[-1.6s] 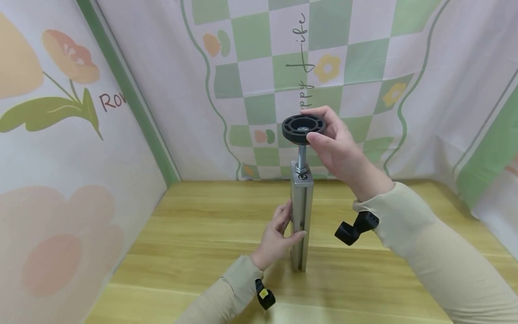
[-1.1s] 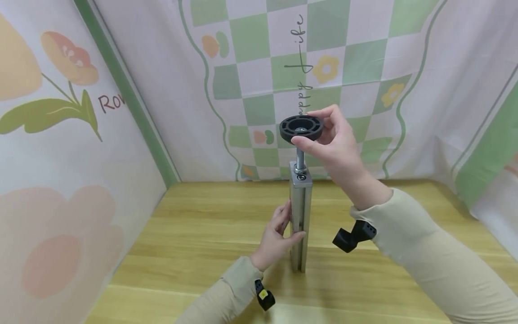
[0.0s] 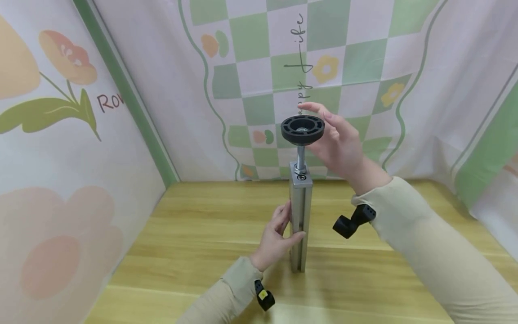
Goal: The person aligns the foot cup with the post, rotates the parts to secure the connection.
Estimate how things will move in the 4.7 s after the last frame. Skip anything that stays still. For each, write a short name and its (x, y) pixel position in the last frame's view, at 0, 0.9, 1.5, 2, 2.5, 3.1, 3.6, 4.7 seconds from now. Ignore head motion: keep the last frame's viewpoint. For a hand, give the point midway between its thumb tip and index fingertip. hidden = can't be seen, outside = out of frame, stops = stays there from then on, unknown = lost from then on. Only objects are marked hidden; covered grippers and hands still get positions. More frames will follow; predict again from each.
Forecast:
right hand: (319, 109) (314, 121) (315, 123) (313, 129) (312, 130) (315, 111) (314, 122) (317, 128)

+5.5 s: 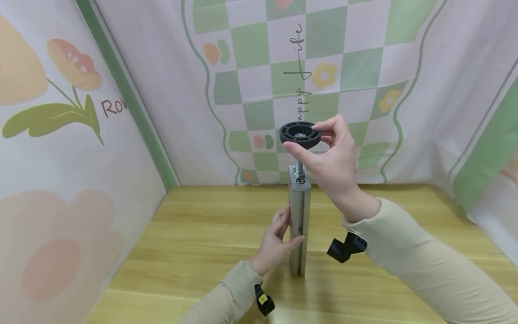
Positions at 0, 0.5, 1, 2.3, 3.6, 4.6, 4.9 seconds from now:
right hand: (311, 138) (316, 116) (312, 125) (312, 136) (317, 123) (317, 133) (315, 135)

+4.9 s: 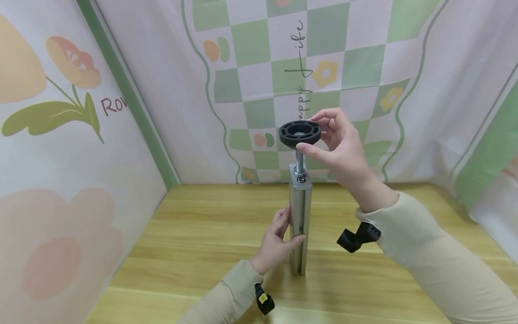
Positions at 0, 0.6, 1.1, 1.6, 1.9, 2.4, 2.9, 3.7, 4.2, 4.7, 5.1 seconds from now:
right hand: (316, 134) (315, 137) (317, 121) (313, 125) (315, 128) (317, 130) (317, 132) (315, 136) (317, 113) (316, 122) (318, 125)

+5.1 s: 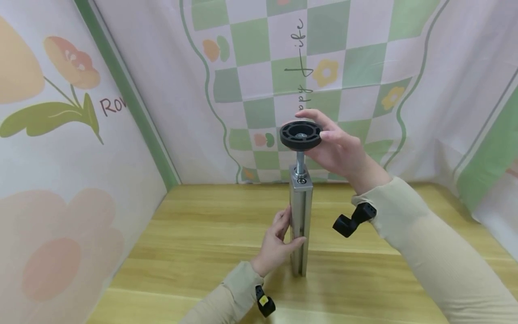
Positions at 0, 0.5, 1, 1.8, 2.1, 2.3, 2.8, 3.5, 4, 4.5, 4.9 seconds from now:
right hand: (318, 126) (318, 134) (322, 135) (317, 137) (313, 124) (311, 127) (320, 128) (317, 138) (312, 143) (316, 126) (315, 120)

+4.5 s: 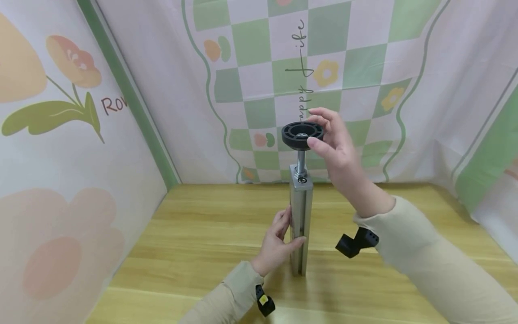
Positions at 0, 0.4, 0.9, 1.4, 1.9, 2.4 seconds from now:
right hand: (316, 126) (315, 120) (319, 127) (322, 135) (317, 135) (320, 128)

